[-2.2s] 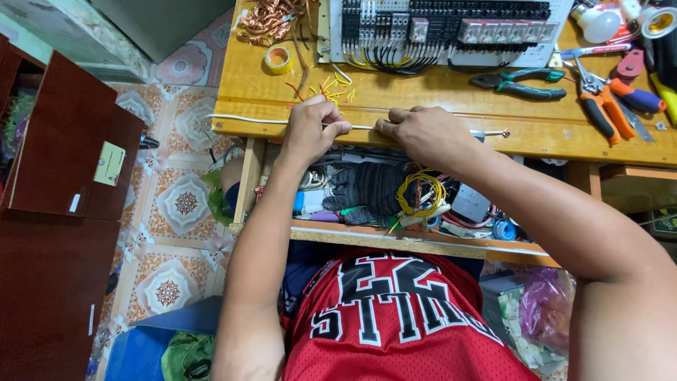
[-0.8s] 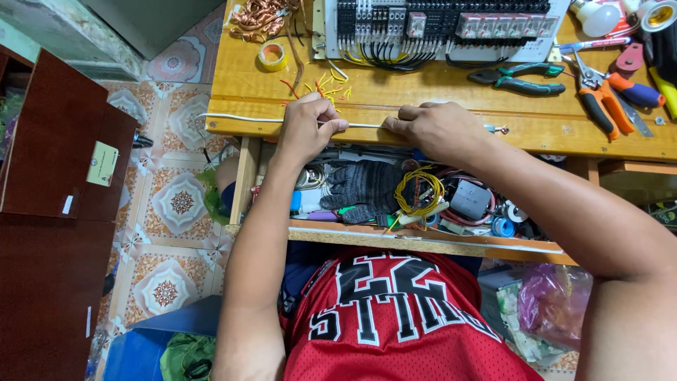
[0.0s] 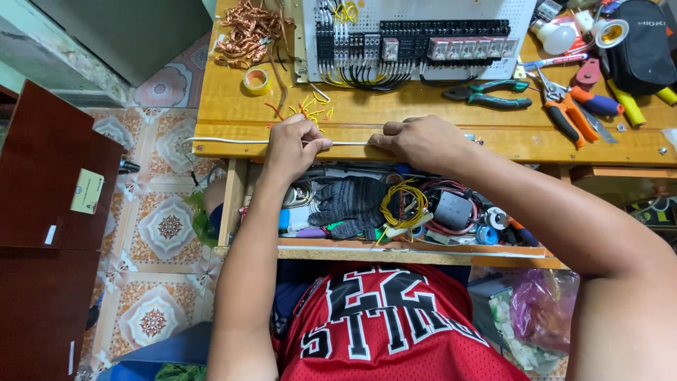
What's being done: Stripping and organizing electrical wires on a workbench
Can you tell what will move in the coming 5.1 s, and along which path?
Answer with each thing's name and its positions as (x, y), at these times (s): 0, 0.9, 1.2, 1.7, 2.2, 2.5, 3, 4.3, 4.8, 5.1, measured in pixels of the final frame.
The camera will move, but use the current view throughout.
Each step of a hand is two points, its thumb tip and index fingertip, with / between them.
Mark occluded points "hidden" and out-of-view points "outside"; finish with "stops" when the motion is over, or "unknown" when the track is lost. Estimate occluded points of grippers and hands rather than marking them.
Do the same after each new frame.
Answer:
grey utility knife: (428, 139) (432, 140) (433, 139) (433, 139) (437, 139) (439, 140) (438, 138) (445, 140) (453, 143) (457, 147)
left hand: (328, 142)/(319, 143) (332, 146)/(320, 143) (355, 146)/(352, 140) (370, 144)/(351, 141) (367, 143)/(348, 141) (366, 143)/(348, 141) (368, 139)/(349, 140) (366, 135)/(351, 139) (367, 134)/(353, 139) (366, 139)/(352, 140)
right hand: (391, 146)/(375, 142) (394, 149)/(382, 145) (395, 148)/(382, 143) (398, 144)/(383, 143) (401, 143)/(388, 141) (405, 143)/(394, 142) (401, 146)/(394, 142) (413, 143)/(398, 138) (421, 144)/(405, 139) (426, 149)/(405, 141)

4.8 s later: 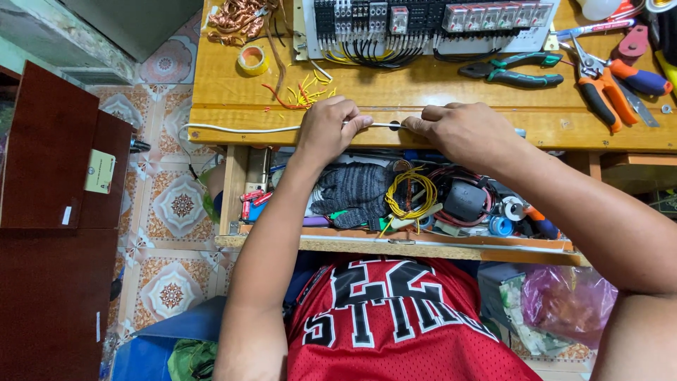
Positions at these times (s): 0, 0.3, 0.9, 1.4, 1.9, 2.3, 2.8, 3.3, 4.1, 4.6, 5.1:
grey utility knife: (465, 129) (470, 135) (477, 134) (476, 130) (479, 126) (480, 124) (480, 122) (495, 124) (498, 128) stops
left hand: (370, 118)/(356, 124) (369, 125)/(354, 125) (369, 127)/(353, 127) (371, 127)/(351, 127) (370, 127)/(350, 128) (369, 126)/(351, 126) (369, 126)/(351, 127) (368, 126)/(351, 127) (367, 135)/(350, 133) (367, 136)/(350, 132) (413, 132)/(398, 126)
right hand: (430, 130)/(413, 124) (435, 136)/(412, 127) (443, 132)/(415, 127) (437, 135)/(416, 125) (431, 128)/(428, 123) (430, 129)/(424, 126) (438, 128)/(428, 128) (454, 129)/(437, 126) (450, 130)/(436, 130) (451, 131)/(439, 131) (456, 135)/(439, 132)

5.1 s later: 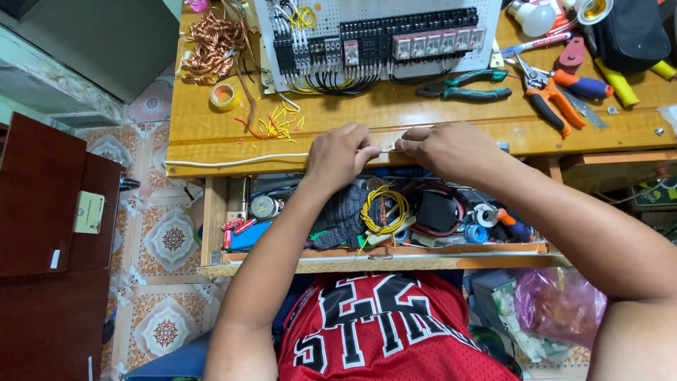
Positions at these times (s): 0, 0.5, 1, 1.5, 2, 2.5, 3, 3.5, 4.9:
white electrical wire: (301, 155) (303, 153) (298, 151) (299, 151) (296, 150) (301, 152) (300, 148) (301, 146) (318, 149)
grey utility knife: (455, 146) (459, 147) (461, 143) (469, 140) (486, 140) (492, 136) (492, 133) (509, 133) (507, 139)
left hand: (378, 152)/(364, 148) (377, 149)/(357, 149) (374, 150)/(356, 149) (374, 148)/(356, 149) (372, 148)/(355, 150) (375, 143)/(361, 144) (374, 135)/(359, 143) (374, 134)/(364, 141) (411, 137)/(413, 144)
right hand: (415, 152)/(401, 151) (422, 149)/(404, 149) (423, 150)/(407, 148) (432, 146)/(414, 143) (447, 148)/(433, 143) (450, 144)/(435, 141) (453, 148)/(432, 131) (471, 141)/(446, 127) (464, 142)/(455, 141)

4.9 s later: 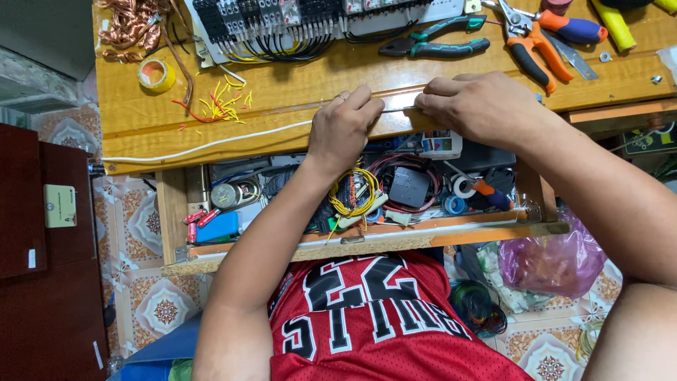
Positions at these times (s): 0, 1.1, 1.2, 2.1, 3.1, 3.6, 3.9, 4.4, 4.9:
white electrical wire: (267, 131) (258, 120) (257, 120) (266, 118) (265, 114) (258, 115) (258, 114) (263, 115) (264, 116)
grey utility knife: (480, 103) (482, 93) (482, 93) (513, 96) (491, 99) stops
right hand: (433, 109)/(424, 108) (441, 104)/(415, 102) (441, 104)/(416, 101) (466, 109)/(444, 90) (442, 107)/(433, 107) (441, 110)/(432, 110) (441, 105)/(432, 105) (445, 107)/(429, 110) (459, 104)/(419, 95)

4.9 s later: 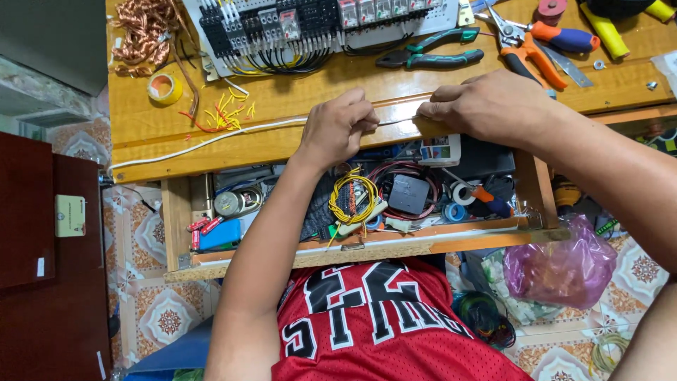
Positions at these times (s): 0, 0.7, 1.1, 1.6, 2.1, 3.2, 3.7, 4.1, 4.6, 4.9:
white electrical wire: (269, 125) (270, 125) (267, 132) (266, 127) (272, 110) (294, 188) (299, 190) (292, 176) (293, 178) (293, 169)
grey utility knife: (489, 104) (503, 100) (485, 112) (523, 46) (505, 64) (497, 59) (483, 62) stops
left hand: (369, 120)/(369, 124) (372, 125)/(370, 121) (407, 119)/(396, 112) (424, 114)/(415, 111) (422, 102)/(422, 108) (419, 108)/(417, 116) (424, 103)/(419, 109) (420, 114)/(405, 127) (404, 112)/(416, 116) (404, 105)/(414, 114)
right hand: (458, 112)/(418, 104) (448, 117)/(436, 101) (451, 120)/(444, 101) (500, 48)/(501, 18) (510, 2)/(526, 24) (488, 22)/outside (475, 27)/outside (481, 28)/outside stops

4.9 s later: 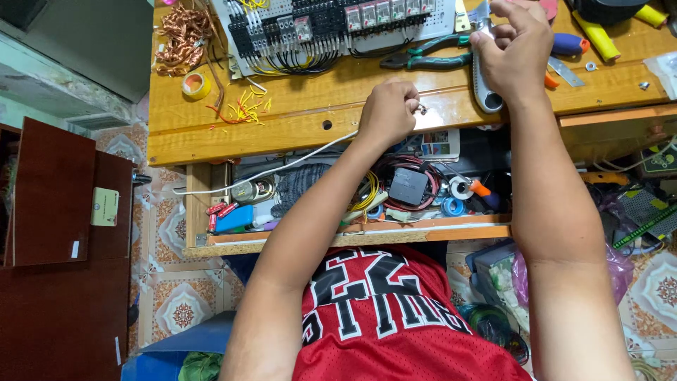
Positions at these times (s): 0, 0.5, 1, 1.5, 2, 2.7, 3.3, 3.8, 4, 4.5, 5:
white electrical wire: (303, 159) (298, 142) (299, 153) (301, 152) (300, 152) (299, 153) (298, 153) (298, 153) (297, 153) (301, 151) (291, 149)
grey utility knife: (481, 64) (482, 65) (488, 71) (482, 120) (483, 115) (481, 116) (479, 117) (478, 119) (475, 123) (487, 97) (511, 56)
right hand: (476, 31)/(486, 5) (471, 35)/(480, 12) (482, 68)/(463, 32) (443, 129)/(433, 114) (443, 120)/(430, 113) (445, 123)/(431, 114) (443, 122)/(431, 114) (441, 121)/(431, 116) (437, 124)/(430, 116) (455, 86)/(445, 64) (481, 33)/(476, 17)

